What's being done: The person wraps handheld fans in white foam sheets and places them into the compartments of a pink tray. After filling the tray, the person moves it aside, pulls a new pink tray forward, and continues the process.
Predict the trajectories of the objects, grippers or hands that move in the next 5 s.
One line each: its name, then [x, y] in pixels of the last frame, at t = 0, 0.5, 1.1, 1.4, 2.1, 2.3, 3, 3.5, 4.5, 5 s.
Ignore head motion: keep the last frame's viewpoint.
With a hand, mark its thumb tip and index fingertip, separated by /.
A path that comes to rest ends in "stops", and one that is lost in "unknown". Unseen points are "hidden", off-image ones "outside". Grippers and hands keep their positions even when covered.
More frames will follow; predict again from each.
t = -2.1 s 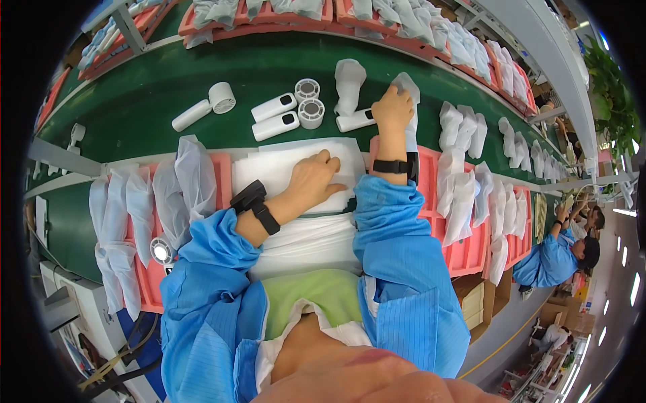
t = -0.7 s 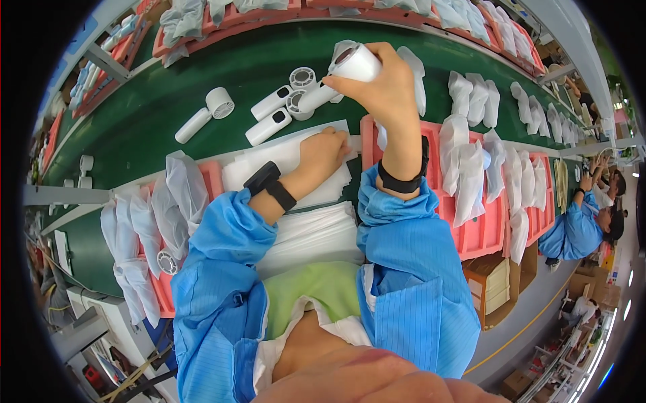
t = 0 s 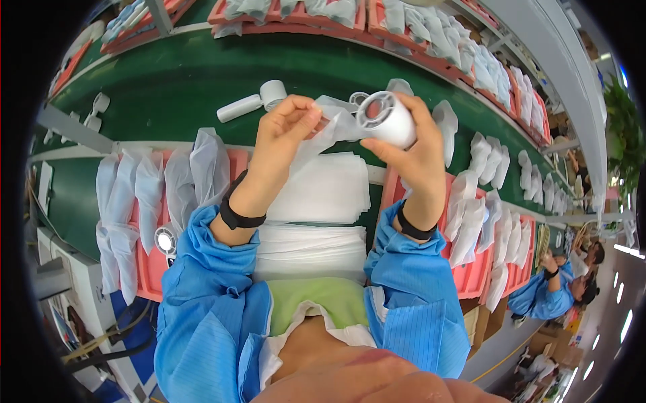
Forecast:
white handheld fan: [378, 119] [334, 122] [336, 112] [347, 109] [321, 117] [339, 103] [324, 89] [303, 98] [308, 77] [308, 77]
white handheld fan: [357, 100] [357, 100] [357, 100] [357, 100] [357, 100] [357, 100] [357, 100] [357, 100] [385, 118] [365, 103]
white foam sleeve: [325, 129] [312, 126] [301, 104] [313, 112] [311, 109] [334, 98] [323, 85] [294, 91] [308, 77] [308, 77]
left hand: [320, 115]/[322, 117] [306, 113]/[315, 112] [272, 90]/[288, 85] [299, 108]/[307, 104] [318, 136]/[323, 118] [327, 143]/[335, 113] [302, 121]/[282, 87] [261, 100]/[246, 93] [331, 180]/[331, 178] [309, 130]/[308, 130]
right hand: [366, 143]/[385, 100] [324, 148]/[330, 89] [332, 138]/[342, 86] [339, 129]/[358, 79] [315, 136]/[317, 86] [328, 120]/[342, 81] [320, 130]/[332, 101] [305, 131]/[318, 113] [396, 119]/[399, 109] [383, 102]/[389, 72]

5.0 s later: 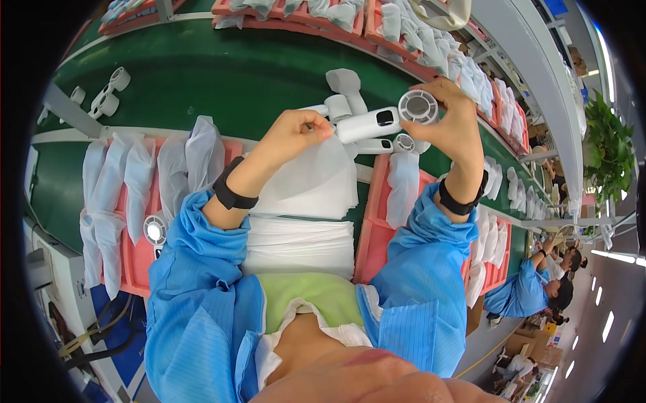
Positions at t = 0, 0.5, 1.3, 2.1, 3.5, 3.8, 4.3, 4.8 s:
white handheld fan: [389, 119] [319, 122] [314, 107] [302, 93] [290, 107] stops
white handheld fan: [387, 145] [387, 145] [387, 145] [387, 145] [396, 140] [397, 109] [324, 115] [266, 110]
white foam sleeve: [308, 169] [298, 131] [306, 101] [304, 92] [290, 107] stops
white foam sleeve: hidden hidden hidden hidden [263, 167] [267, 172] [285, 123] [257, 111]
left hand: [329, 136]/[327, 135] [295, 98]/[299, 102] [305, 146]/[320, 133] [282, 106]/[265, 83] [309, 182]/[302, 176] [304, 173]/[299, 169] [274, 107]/[274, 111] [248, 101]/[246, 91]
right hand: [409, 121]/[416, 94] [307, 140]/[318, 96] [305, 133]/[322, 89] [294, 124]/[301, 99] [393, 127]/[404, 133] [397, 98]/[414, 97] [311, 134]/[323, 95] [266, 128]/[262, 80]

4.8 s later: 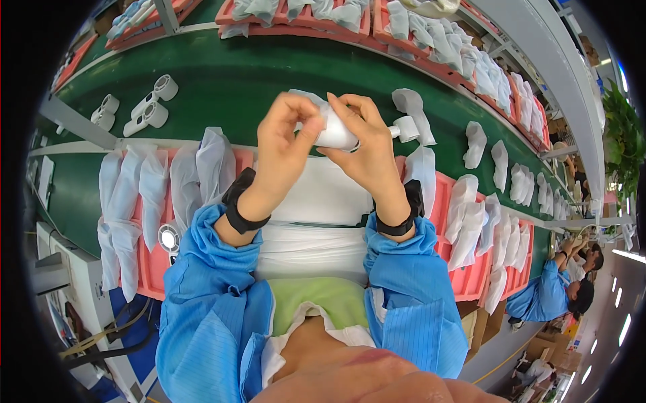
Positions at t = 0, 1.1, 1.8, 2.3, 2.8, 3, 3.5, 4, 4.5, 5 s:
white handheld fan: [334, 128] [324, 92] [302, 96] [370, 79] [374, 95] stops
white handheld fan: [400, 129] [400, 129] [400, 129] [400, 129] [400, 129] [404, 133] [271, 66] [258, 110] [268, 124] [274, 99]
white foam sleeve: [325, 129] [324, 91] [300, 95] [370, 79] [374, 95] stops
white foam sleeve: hidden hidden hidden hidden [298, 175] [298, 175] [299, 177] [289, 157] [267, 129] [292, 100]
left hand: [318, 120]/[315, 109] [302, 107]/[283, 82] [295, 114]/[281, 108] [328, 138]/[321, 132] [341, 194]/[334, 180] [341, 193]/[335, 182] [332, 171]/[330, 169] [302, 124]/[300, 124] [254, 102]/[260, 101] [276, 126]/[277, 104]
right hand: [329, 144]/[329, 98] [331, 132]/[341, 106] [313, 136]/[324, 110] [369, 106]/[381, 92] [426, 103]/[434, 96] [415, 129]/[426, 123] [415, 87]/[439, 87] [357, 120]/[386, 100] [278, 145]/[271, 96] [286, 112]/[310, 77]

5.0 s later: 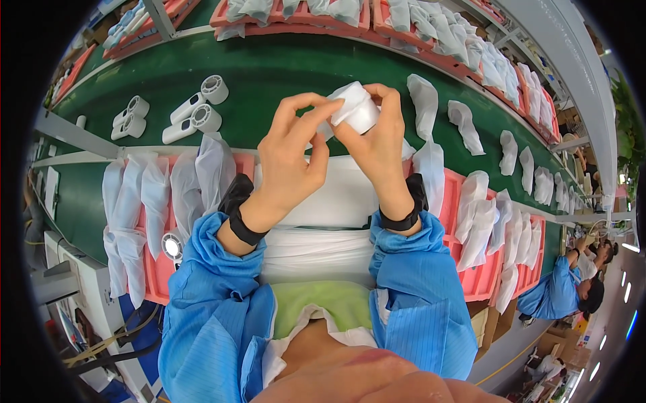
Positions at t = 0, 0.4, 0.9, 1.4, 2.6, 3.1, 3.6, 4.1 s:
white handheld fan: [350, 111] [297, 109] [303, 103] hidden [346, 104] [372, 100] [382, 100] [391, 99]
white foam sleeve: [343, 109] [304, 106] [314, 103] hidden [357, 102] [381, 100] [387, 100] [392, 100]
left hand: [335, 136]/[340, 114] [314, 133]/[313, 94] [314, 124]/[303, 103] [165, 210]/[231, 210] [188, 306]/[215, 308] [180, 337]/[190, 345] [177, 356]/[173, 370] [258, 327]/[268, 323]
right hand: [336, 122]/[362, 87] [317, 141]/[331, 89] [328, 133]/[338, 104] [339, 129]/[348, 115] [361, 129]/[374, 121] [387, 121]/[397, 109] [382, 131]/[399, 110] [380, 119]/[389, 99]

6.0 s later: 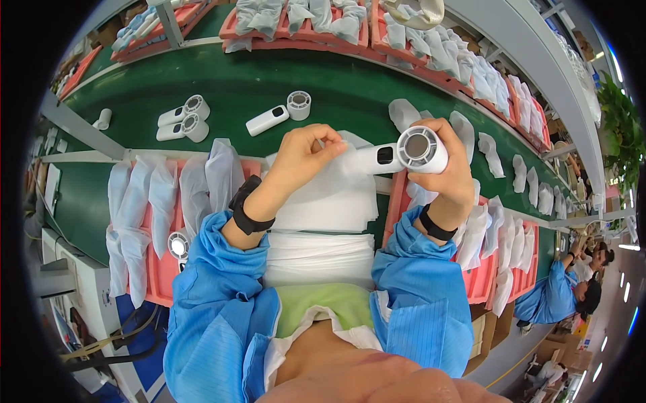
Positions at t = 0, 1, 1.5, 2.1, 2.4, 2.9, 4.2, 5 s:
white handheld fan: [396, 155] [351, 108] [259, 110] [293, 103] [370, 102] [414, 125] stops
white handheld fan: [280, 113] [280, 113] [280, 113] [280, 113] [280, 113] [314, 118] [320, 118] [349, 103]
white foam sleeve: [328, 171] [348, 108] [284, 109] [296, 104] [371, 102] [414, 125] stops
white foam sleeve: hidden hidden hidden hidden [324, 199] [324, 199] [309, 143] [358, 106]
left hand: [343, 152]/[336, 153] [349, 151]/[351, 124] [327, 135]/[319, 101] [307, 114]/[300, 107] [342, 150]/[337, 142] [353, 199]/[354, 189] [309, 108]/[313, 105] [348, 148]/[355, 130]
right hand: [411, 175]/[416, 130] [339, 131]/[366, 100] [319, 166]/[316, 137] [330, 145]/[336, 129] [373, 123]/[387, 120] [330, 125]/[344, 104] [345, 148]/[353, 103] [348, 124]/[369, 91]

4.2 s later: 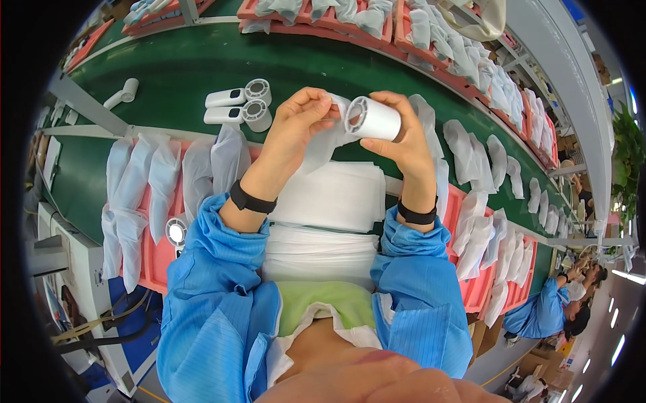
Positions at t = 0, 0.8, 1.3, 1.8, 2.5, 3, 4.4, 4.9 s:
white handheld fan: [363, 120] [393, 104] [346, 118] [363, 98] [350, 110] [380, 93] [425, 108] [425, 108]
white handheld fan: [238, 115] [238, 115] [238, 115] [238, 115] [238, 115] [238, 115] [437, 150] [394, 143]
white foam sleeve: [325, 136] [380, 104] [344, 116] [360, 97] [349, 110] [380, 93] [425, 108] [425, 108]
white foam sleeve: hidden hidden hidden hidden hidden [327, 195] [333, 170] [349, 127]
left hand: [328, 99]/[332, 97] [365, 145]/[374, 128] [347, 132]/[352, 107] [339, 114]/[333, 88] [332, 106]/[323, 99] [337, 108]/[332, 103] [357, 138]/[355, 137] [341, 110]/[344, 111]
right hand: [361, 145]/[374, 99] [365, 120]/[391, 89] [336, 137]/[355, 92] [361, 126]/[369, 99] [336, 136]/[346, 121] [369, 118]/[382, 110] [439, 169]/[450, 127] [378, 169]/[394, 118]

